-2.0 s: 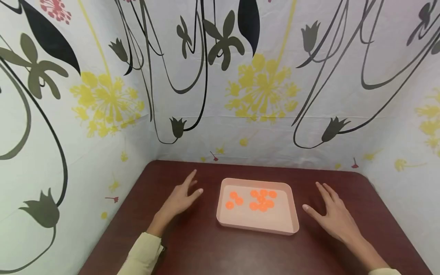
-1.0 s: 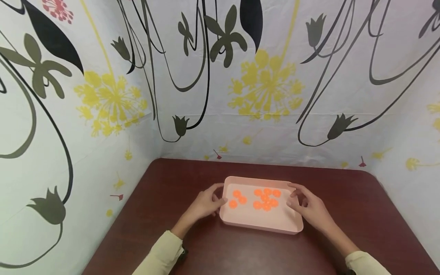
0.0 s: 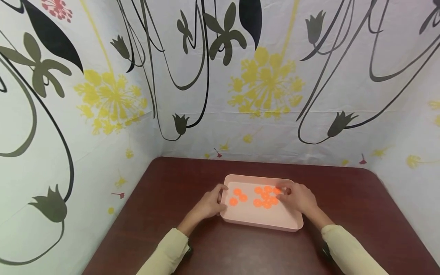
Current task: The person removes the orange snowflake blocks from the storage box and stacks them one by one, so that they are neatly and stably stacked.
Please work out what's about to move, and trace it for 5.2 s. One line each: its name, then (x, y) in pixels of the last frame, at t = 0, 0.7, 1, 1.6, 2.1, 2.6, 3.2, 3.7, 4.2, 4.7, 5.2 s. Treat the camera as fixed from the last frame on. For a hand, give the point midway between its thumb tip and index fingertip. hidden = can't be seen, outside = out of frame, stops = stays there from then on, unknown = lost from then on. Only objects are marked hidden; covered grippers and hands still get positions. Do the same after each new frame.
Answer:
orange snowflake block: (277, 191) (278, 193) (278, 193) (278, 191) (280, 192) (297, 183) (309, 189) (306, 193) stops
right hand: (280, 191) (282, 194) (283, 193) (282, 191) (285, 190) (303, 183) (315, 189) (314, 191) (302, 184) (285, 191) (281, 199)

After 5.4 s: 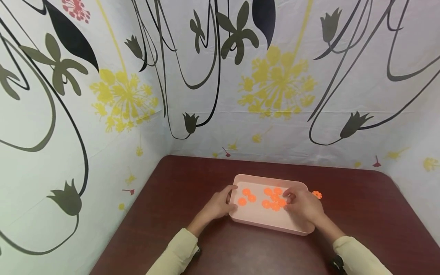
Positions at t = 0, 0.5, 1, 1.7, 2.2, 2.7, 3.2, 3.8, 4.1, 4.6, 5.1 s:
orange snowflake block: (283, 202) (283, 202) (283, 200) (299, 188) (318, 188) (316, 193) stops
right hand: (288, 203) (287, 205) (287, 201) (305, 186) (325, 188) (324, 193) (324, 191) (297, 186) (285, 200) (282, 208) (280, 208)

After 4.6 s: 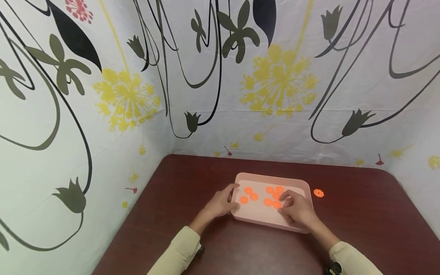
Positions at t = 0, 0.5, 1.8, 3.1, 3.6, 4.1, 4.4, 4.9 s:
orange snowflake block: (277, 204) (277, 204) (276, 203) (297, 190) (314, 185) (319, 190) stops
right hand: (283, 206) (281, 206) (281, 204) (303, 190) (319, 185) (324, 191) stops

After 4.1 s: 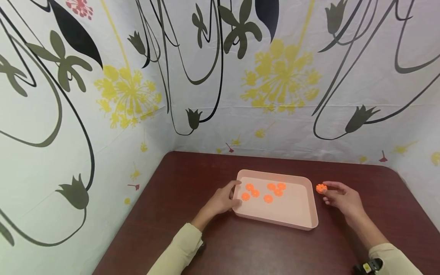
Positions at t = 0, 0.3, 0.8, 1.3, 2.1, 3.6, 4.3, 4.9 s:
right hand: (326, 188) (328, 189) (328, 189) (327, 189) (327, 187) (288, 185) (284, 191) (283, 193)

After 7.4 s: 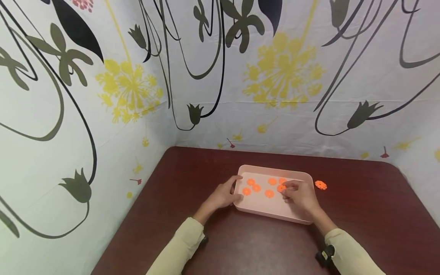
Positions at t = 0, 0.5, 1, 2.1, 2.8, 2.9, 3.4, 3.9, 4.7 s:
orange snowflake block: (281, 188) (281, 185) (283, 183) (313, 176) (324, 178) (324, 178) (324, 180) stops
right hand: (286, 190) (287, 186) (289, 184) (319, 177) (331, 179) (330, 179) (331, 180) stops

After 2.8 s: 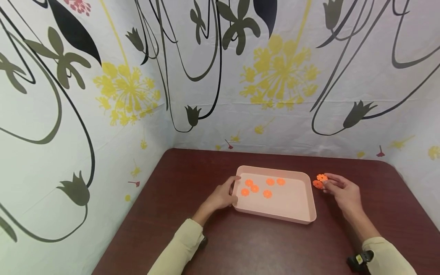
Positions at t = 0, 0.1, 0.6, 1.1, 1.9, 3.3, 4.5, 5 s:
right hand: (328, 178) (328, 178) (328, 179) (328, 181) (327, 182) (318, 169) (273, 192) (271, 193)

